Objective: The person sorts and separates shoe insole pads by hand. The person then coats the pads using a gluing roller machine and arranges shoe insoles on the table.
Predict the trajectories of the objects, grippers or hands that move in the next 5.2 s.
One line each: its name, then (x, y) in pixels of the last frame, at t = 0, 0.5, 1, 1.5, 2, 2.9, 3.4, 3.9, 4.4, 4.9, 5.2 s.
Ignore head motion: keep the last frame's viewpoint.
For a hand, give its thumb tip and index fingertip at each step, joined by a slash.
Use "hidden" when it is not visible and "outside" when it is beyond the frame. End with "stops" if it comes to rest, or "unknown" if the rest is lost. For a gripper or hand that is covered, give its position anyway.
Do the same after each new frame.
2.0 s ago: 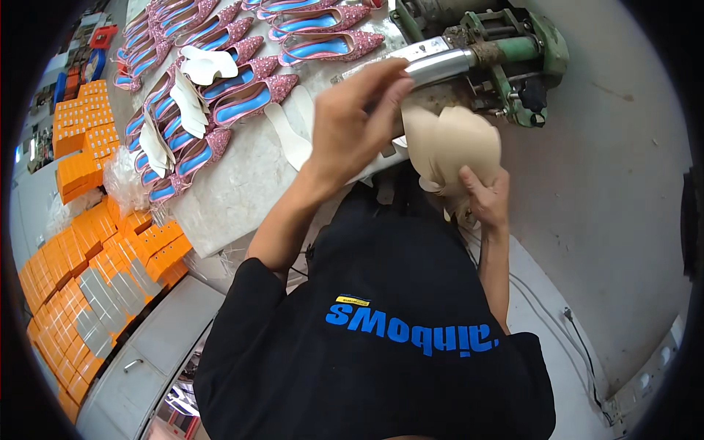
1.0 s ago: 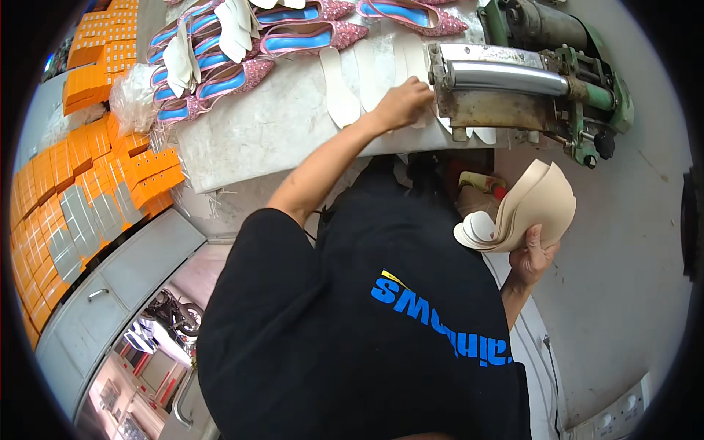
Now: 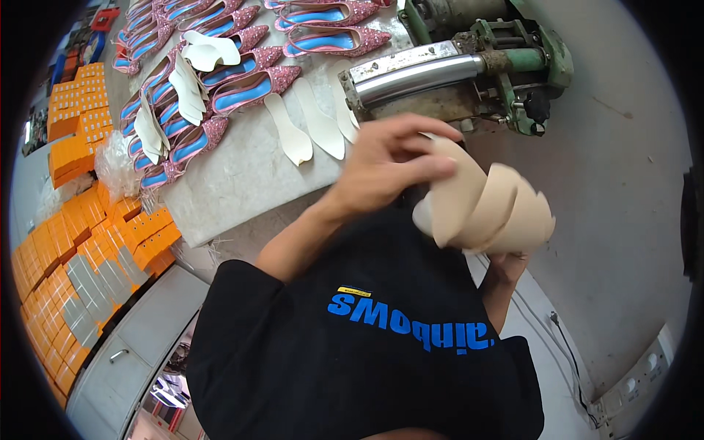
stack of beige insoles: (509, 214) (466, 139) (487, 185) (462, 222) (483, 220) (464, 142) (489, 173) (472, 188) (476, 152) (481, 162) (504, 186)
beige and white insole: (453, 187) (419, 114) (314, 33) (328, 110) stops
beige and white insole: hidden hidden hidden hidden (454, 178) (420, 124) (335, 14) (298, 122) (303, 128) stops
beige and white insole: hidden hidden hidden hidden hidden hidden hidden hidden (435, 132) (406, 59) (256, 45)
left hand: (450, 175)/(459, 143) (387, 39)/(381, 34) (303, 53)/(299, 36) (371, 191)/(397, 178) (412, 219)/(439, 210) (388, 31)/(375, 35) (283, 19)/outside (323, 166)/(323, 158) (422, 114)/(422, 104) (385, 27)/(387, 30) outside
right hand: (483, 245)/(505, 187) (462, 161)/(461, 152) (489, 196)/(492, 173) (462, 250)/(481, 201) (462, 241)/(468, 218) (461, 165)/(462, 151) (492, 196)/(494, 173) (469, 220)/(478, 191) (465, 179)/(470, 160) (471, 177)/(472, 167) (506, 191)/(503, 178)

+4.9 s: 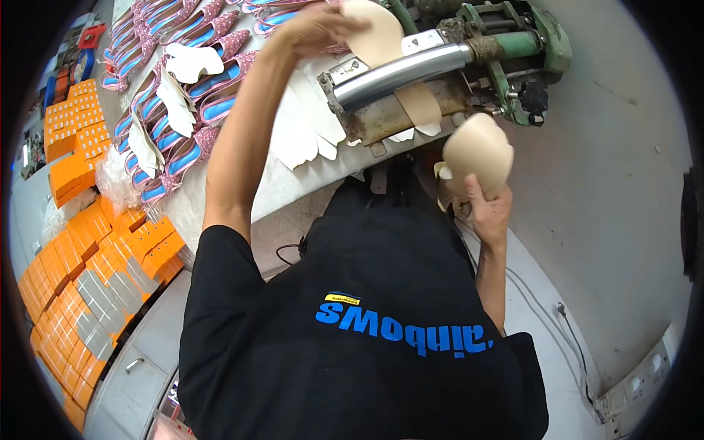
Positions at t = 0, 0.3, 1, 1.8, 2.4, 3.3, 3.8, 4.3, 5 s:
stack of beige insoles: (476, 156) (502, 180) (462, 213) (464, 140) (460, 163) (454, 202) (459, 134) (475, 168) (436, 170)
beige and white insole: (387, 53) (225, 59) (315, 111) stops
beige and white insole: hidden hidden hidden (414, 96) (247, 137) (257, 154) stops
beige and white insole: hidden hidden hidden hidden hidden (398, 197) (418, 104) (181, 83) (239, 165)
left hand: (363, 20)/(366, 23) outside (402, 204)/(404, 190) (378, 33)/(376, 34) (256, 163)/(256, 160) (368, 180)/(379, 157) (365, 22)/(359, 26) (189, 80)/(177, 64) (270, 194)/(249, 187)
right hand: (466, 174)/(468, 162) (504, 186)/(501, 170) (459, 242)/(461, 222) (456, 152)/(455, 140) (467, 176)/(460, 156) (449, 244)/(456, 189) (455, 155)/(457, 144) (478, 177)/(473, 161) (441, 198)/(438, 173)

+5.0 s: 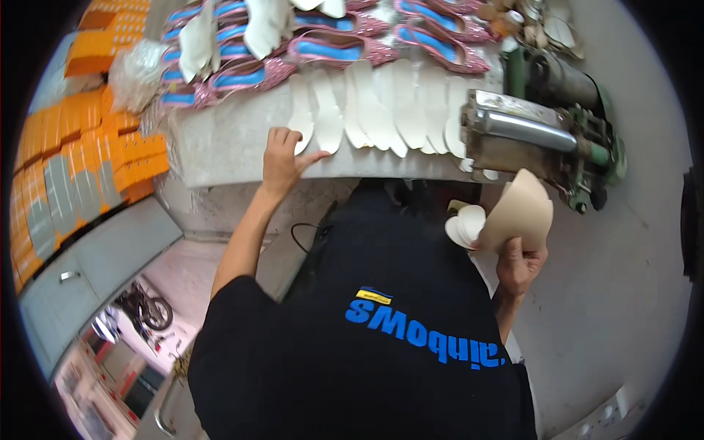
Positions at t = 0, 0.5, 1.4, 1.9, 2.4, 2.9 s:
stack of beige insoles: (515, 214) (538, 217) (525, 217) (510, 194) (501, 234) (517, 200)
beige and white insole: hidden (529, 192) (260, 30) (268, 124) (279, 117) (279, 117)
left hand: (329, 159)/(308, 142) (537, 162)/(550, 141) (253, 65)/(255, 59) (281, 159)/(271, 154) (484, 194)/(500, 195) (523, 84)/(512, 67)
right hand: (511, 238)/(512, 217) (525, 234)/(529, 220) (529, 228)/(526, 211) (521, 210)/(516, 193) (492, 265)/(496, 244) (513, 211)/(514, 201)

